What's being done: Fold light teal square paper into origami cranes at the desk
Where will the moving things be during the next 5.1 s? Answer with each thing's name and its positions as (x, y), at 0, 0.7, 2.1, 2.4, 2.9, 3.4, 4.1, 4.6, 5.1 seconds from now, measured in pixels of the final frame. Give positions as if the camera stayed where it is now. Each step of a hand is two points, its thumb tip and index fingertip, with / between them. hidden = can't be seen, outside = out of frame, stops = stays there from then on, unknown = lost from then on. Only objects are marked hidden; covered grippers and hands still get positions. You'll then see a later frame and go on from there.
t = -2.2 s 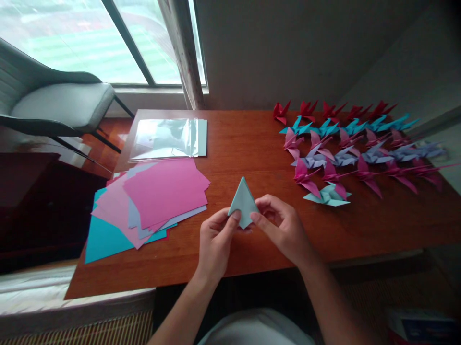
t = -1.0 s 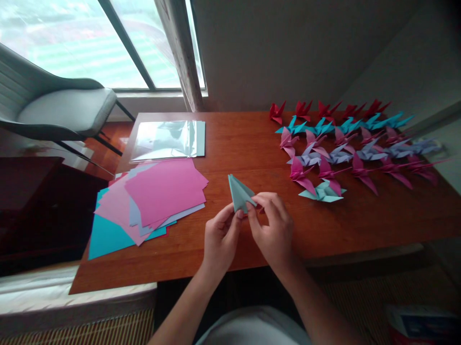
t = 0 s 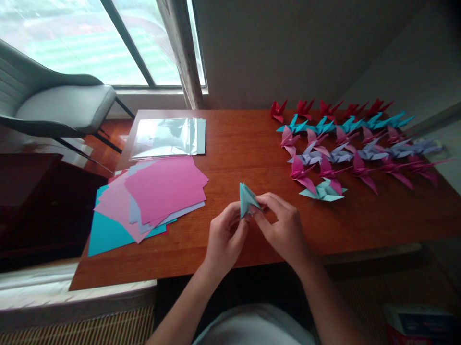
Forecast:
light teal folded origami paper: (247, 199) (249, 205) (254, 233) (254, 235) (257, 228) (258, 233) (246, 208) (248, 210) (254, 211)
left hand: (253, 217)/(255, 208) (252, 217)/(248, 211) (257, 215)/(257, 218) (254, 214)/(255, 219) (254, 228)/(254, 231) (258, 230)/(254, 235) (250, 219)/(247, 227) (246, 218)/(248, 226) (256, 226)/(254, 233)
right hand: (253, 207)/(250, 207) (252, 215)/(249, 215) (254, 227)/(253, 228) (252, 227)/(253, 229) (254, 216)/(254, 216) (256, 211)/(258, 216) (246, 220)/(249, 223) (252, 214)/(253, 218) (258, 204)/(257, 206)

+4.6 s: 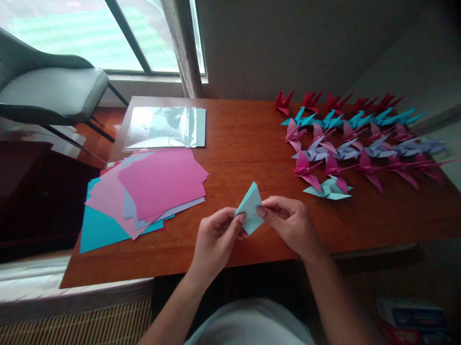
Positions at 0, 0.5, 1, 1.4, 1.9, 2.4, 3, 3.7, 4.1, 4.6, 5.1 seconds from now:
light teal folded origami paper: (251, 208) (257, 209) (255, 215) (248, 205) (249, 202) (244, 196) (240, 196) (260, 209) (262, 210) (266, 209) (273, 205)
left hand: (248, 216)/(249, 224) (259, 225)/(256, 231) (254, 219)/(251, 229) (246, 210)/(245, 217) (251, 207)/(250, 213) (248, 205)/(246, 195) (242, 201)/(241, 193) (265, 215)/(255, 208) (271, 222)/(265, 224) (264, 217)/(262, 233) (255, 218)/(260, 220)
right hand: (255, 212)/(256, 216) (262, 202)/(260, 204) (258, 202)/(256, 203) (255, 200)/(254, 186) (259, 206)/(256, 200) (257, 209)/(249, 208) (261, 217)/(242, 218) (257, 197)/(262, 208) (261, 196)/(264, 209) (272, 191)/(275, 207) (281, 189)/(284, 204)

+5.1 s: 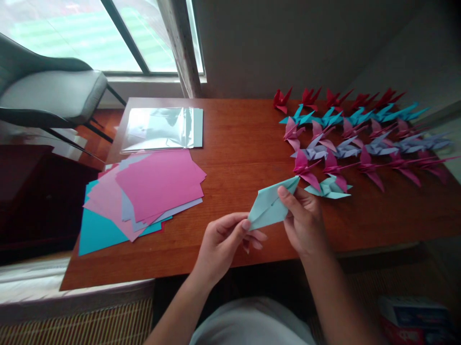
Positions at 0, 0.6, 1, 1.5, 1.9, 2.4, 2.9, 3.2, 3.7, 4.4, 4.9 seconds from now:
light teal folded origami paper: (270, 205) (270, 201) (270, 206) (247, 201) (249, 202) (248, 202) (244, 202) (243, 202) (248, 206) (247, 201) (248, 202)
left hand: (252, 219)/(257, 220) (255, 254)/(266, 214) (255, 226)/(259, 195) (253, 211)/(260, 207) (257, 207)/(257, 202) (253, 208)/(254, 203) (243, 211)/(245, 197) (246, 202)/(249, 198) (250, 204)/(251, 197) (250, 205)/(256, 196) (252, 206)/(255, 198)
right hand: (278, 189)/(282, 204) (270, 197)/(274, 212) (262, 208)/(258, 206) (265, 201)/(262, 194) (263, 200)/(257, 194) (256, 209)/(246, 202) (259, 213)/(239, 211) (262, 215)/(243, 214) (253, 204)/(254, 199) (263, 197)/(252, 199) (245, 209)/(249, 202)

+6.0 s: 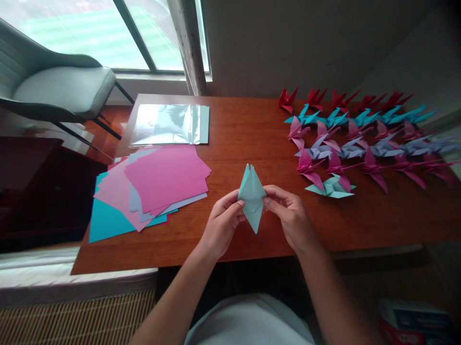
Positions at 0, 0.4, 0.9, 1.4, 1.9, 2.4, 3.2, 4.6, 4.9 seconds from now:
light teal folded origami paper: (252, 197) (252, 198) (254, 197) (253, 199) (249, 197) (249, 195) (255, 192) (267, 196) (269, 199)
left hand: (250, 201)/(256, 192) (250, 202)/(257, 193) (259, 203)/(262, 193) (251, 202)/(257, 193) (244, 201)/(254, 192) (253, 199)/(256, 190) (261, 204)/(261, 196) (267, 209)/(269, 216) (267, 208)/(267, 219)
right hand: (261, 198)/(254, 194) (263, 196)/(254, 195) (261, 196)/(258, 184) (261, 200)/(254, 198) (263, 208)/(250, 207) (266, 213)/(249, 211) (259, 196)/(256, 198) (263, 197)/(267, 207) (262, 190)/(270, 208)

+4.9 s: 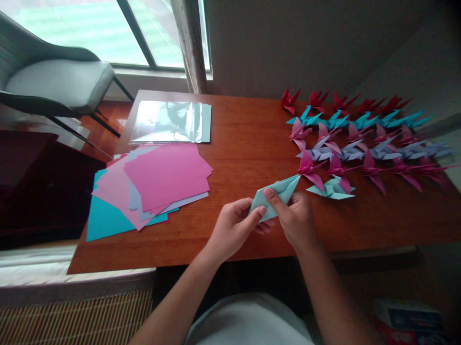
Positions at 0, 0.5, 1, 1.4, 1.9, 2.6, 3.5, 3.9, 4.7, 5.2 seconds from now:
light teal folded origami paper: (272, 199) (273, 200) (275, 202) (267, 195) (267, 193) (270, 195) (260, 192) (249, 197) stops
left hand: (271, 208)/(269, 219) (269, 208)/(269, 220) (271, 211)/(268, 223) (263, 203)/(262, 214) (261, 202)/(261, 213) (262, 201)/(262, 214) (253, 197)/(253, 197) (240, 199)/(241, 188) (242, 219)/(249, 206) (244, 213)/(249, 206)
right hand: (265, 190)/(273, 208) (260, 195)/(270, 210) (260, 194)/(261, 200) (263, 199)/(263, 207) (269, 198)/(269, 205) (284, 189)/(284, 207) (281, 201)/(281, 219) (254, 209)/(247, 199) (255, 210)/(250, 198) (258, 206)/(254, 205)

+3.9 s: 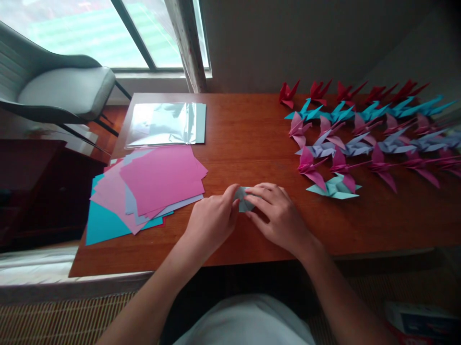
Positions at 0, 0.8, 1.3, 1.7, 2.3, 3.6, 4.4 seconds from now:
left hand: (236, 201)/(237, 190) (237, 222)/(245, 208) (238, 216)/(245, 208) (240, 208)/(244, 206) (239, 209)/(243, 208) (241, 204)/(243, 206) (242, 203)/(244, 205)
right hand: (250, 211)/(243, 201) (251, 212)/(245, 199) (254, 208)/(250, 207) (254, 208)/(250, 207) (252, 207)/(251, 209) (252, 202)/(251, 205) (251, 202)/(250, 205)

